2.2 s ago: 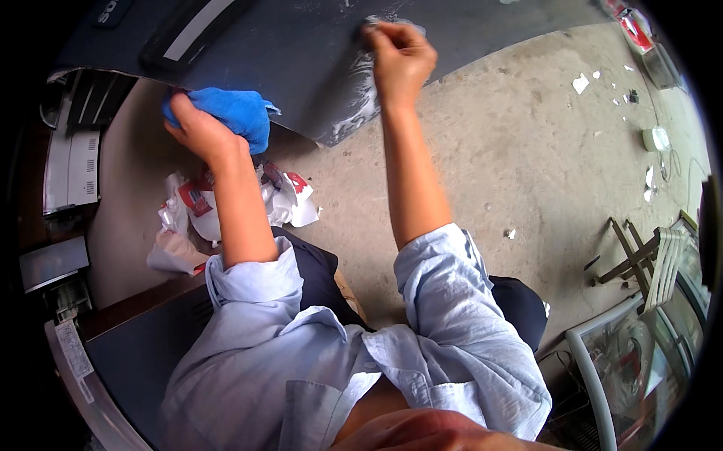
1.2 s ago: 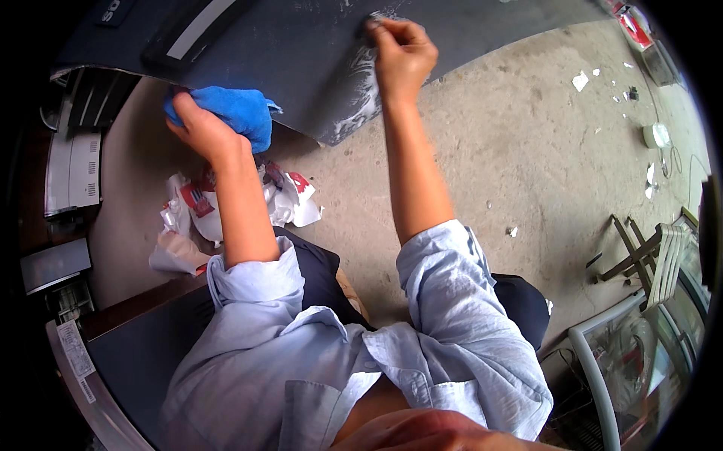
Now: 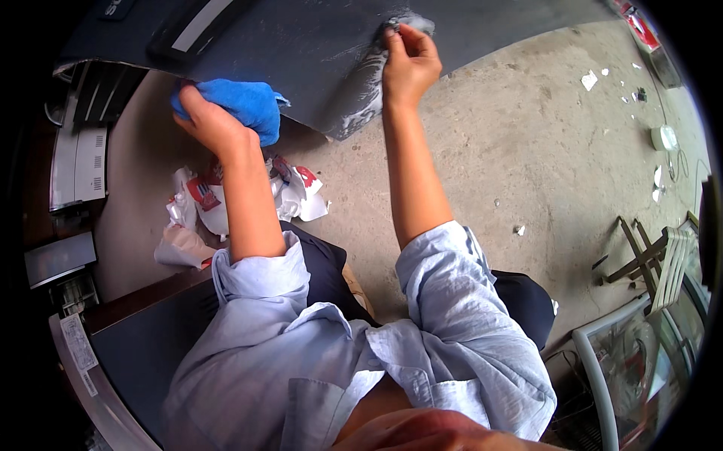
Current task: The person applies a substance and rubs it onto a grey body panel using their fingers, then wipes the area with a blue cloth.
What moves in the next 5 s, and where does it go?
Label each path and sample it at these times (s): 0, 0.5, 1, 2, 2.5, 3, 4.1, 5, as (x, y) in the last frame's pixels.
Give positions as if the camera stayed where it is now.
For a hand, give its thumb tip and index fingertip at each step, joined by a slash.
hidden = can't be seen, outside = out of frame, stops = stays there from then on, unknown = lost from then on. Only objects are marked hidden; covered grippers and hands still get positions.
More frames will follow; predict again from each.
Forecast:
small steel wool scrubber: (391, 28) (350, 40) (372, 24) (374, 14) (406, 11) (375, 17) (309, 34) (317, 63)
right hand: (384, 33)/(390, 30) (363, 42)/(367, 38) (379, 30)/(384, 24) (377, 20)/(396, 21) (398, 16)/(415, 19) (381, 20)/(399, 22) (327, 42)/(325, 38) (330, 70)/(327, 66)

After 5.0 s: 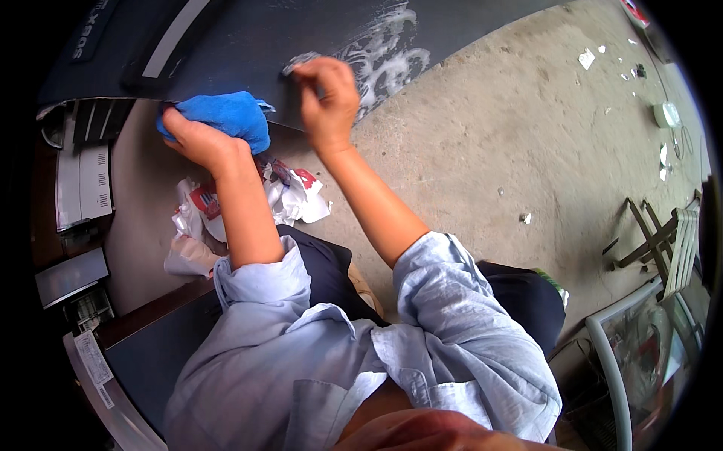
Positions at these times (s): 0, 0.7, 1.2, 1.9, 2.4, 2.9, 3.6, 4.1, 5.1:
small steel wool scrubber: (297, 65) (323, 32) (333, 59) (331, 28) (271, 36) (344, 39) (348, 20) (355, 48) (349, 35)
right hand: (312, 71)/(307, 67) (336, 48)/(335, 41) (339, 64)/(340, 58) (344, 44)/(343, 37) (285, 53)/(283, 47) (350, 49)/(351, 44) (355, 35)/(358, 30) (356, 52)/(359, 46) (355, 45)/(359, 39)

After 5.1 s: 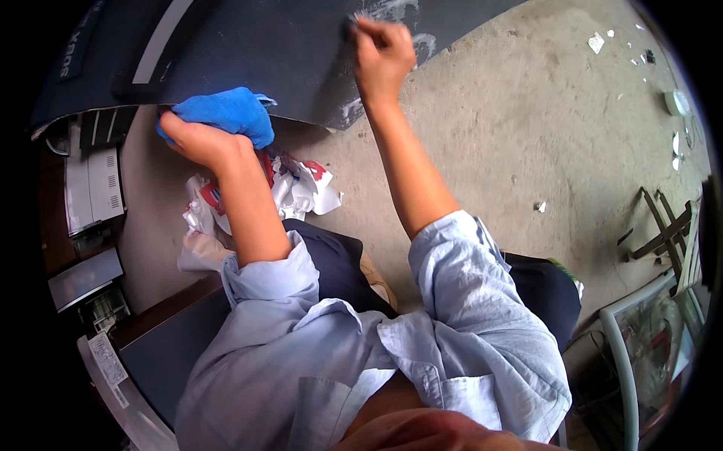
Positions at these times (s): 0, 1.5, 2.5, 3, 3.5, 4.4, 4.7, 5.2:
small steel wool scrubber: (354, 23) (378, 11) (371, 5) outside outside (312, 35) (384, 3) (346, 29)
right hand: (361, 32)/(364, 26) (380, 19)/(381, 14) (385, 3)/(387, 2) (390, 0)/outside outside (330, 38)/(324, 31) (386, 6)/(389, 4) (355, 31)/(355, 30)

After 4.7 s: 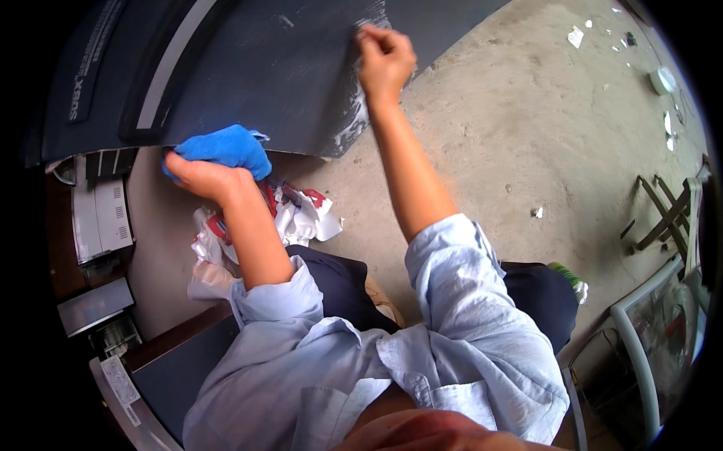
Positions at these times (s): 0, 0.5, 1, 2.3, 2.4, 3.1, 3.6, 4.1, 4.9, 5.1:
small steel wool scrubber: (360, 32) (327, 61) (361, 43) (346, 58) (332, 60) (345, 66) (374, 39) (358, 51) (350, 60) (379, 43)
right hand: (362, 34)/(364, 31) (336, 62)/(336, 61) (362, 47)/(363, 45) (346, 60)/(349, 58) (334, 62)/(337, 60) (349, 64)/(353, 64) (373, 40)/(376, 38) (359, 52)/(362, 51) (354, 57)/(357, 57) (376, 46)/(378, 44)

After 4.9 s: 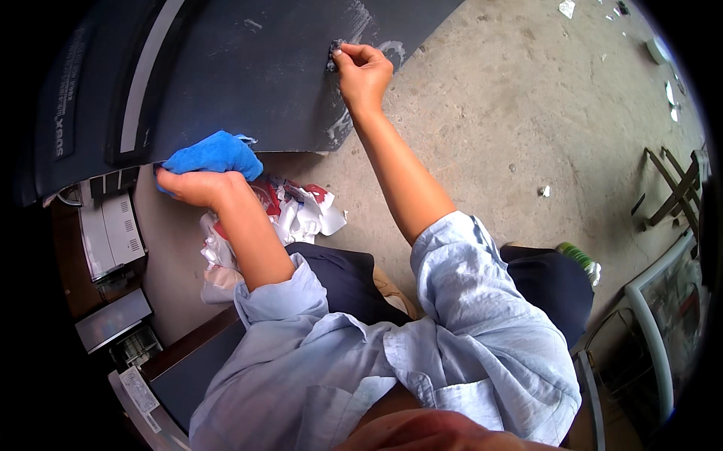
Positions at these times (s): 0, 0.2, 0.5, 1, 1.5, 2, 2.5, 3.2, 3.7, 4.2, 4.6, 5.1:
blue cloth: (219, 156) (222, 152) (221, 153) (221, 154) (221, 155) (224, 153) (224, 151) (221, 152) (222, 154) (221, 155) (221, 155) (112, 284)
small steel wool scrubber: (336, 52) (363, 31) (359, 30) (322, 48) (324, 69) (339, 63) (377, 17) (366, 8) (359, 20) (340, 44) (354, 41) (364, 26)
left hand: (161, 166)/(171, 141) (164, 162)/(172, 137) (163, 165)/(171, 141) (162, 164)/(170, 138) (163, 166)/(170, 139) (165, 162)/(172, 137) (166, 163)/(172, 136) (164, 163)/(171, 138) (164, 164)/(171, 139) (164, 162)/(171, 136) (164, 163)/(172, 137) (105, 343)/(67, 279)
right hand: (339, 48)/(342, 48) (360, 34)/(363, 32) (361, 29)/(364, 28) (325, 49)/(327, 45) (329, 70)/(331, 67) (340, 62)/(344, 60) (378, 17)/(381, 16) (369, 10)/(371, 7) (361, 22)/(363, 20) (347, 43)/(349, 42) (359, 38)/(363, 35) (365, 30)/(369, 28)

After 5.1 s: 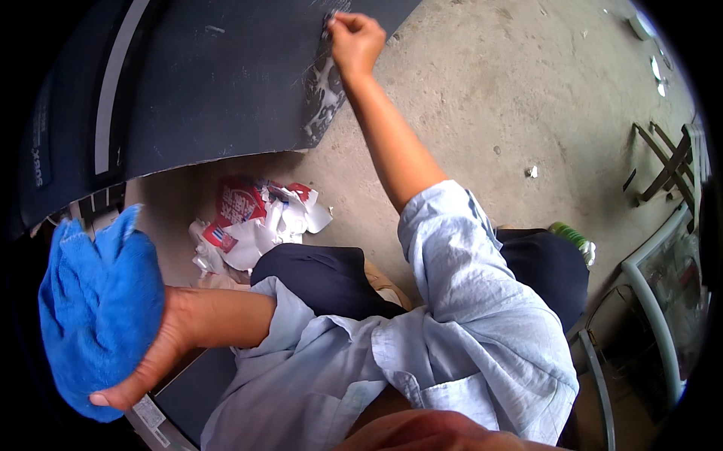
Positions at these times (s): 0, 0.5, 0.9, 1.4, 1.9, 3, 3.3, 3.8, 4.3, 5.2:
blue cloth: (99, 310) (234, 225) (207, 172) (224, 223) (260, 200) (247, 166) (245, 165) (234, 178) (224, 185) (236, 180)
small steel wool scrubber: (330, 20) (341, 16) (350, 8) (322, 29) (347, 14) outside outside outside (304, 3) (339, 39)
left hand: (98, 370)/(59, 310) (127, 224)/(138, 171) (119, 217)/(130, 160) (166, 190)/(188, 132) (214, 170)/(232, 150) (195, 169)/(210, 142) (187, 170)/(208, 145) (181, 174)/(194, 157) (174, 177)/(188, 162) (180, 153)/(203, 140)
right hand: (331, 23)/(335, 21) (345, 12)/(349, 12) (348, 10)/(351, 9) (332, 23)/(336, 21) (347, 15)/(351, 13) outside outside outside (300, 8)/(297, 3) (333, 50)/(332, 45)

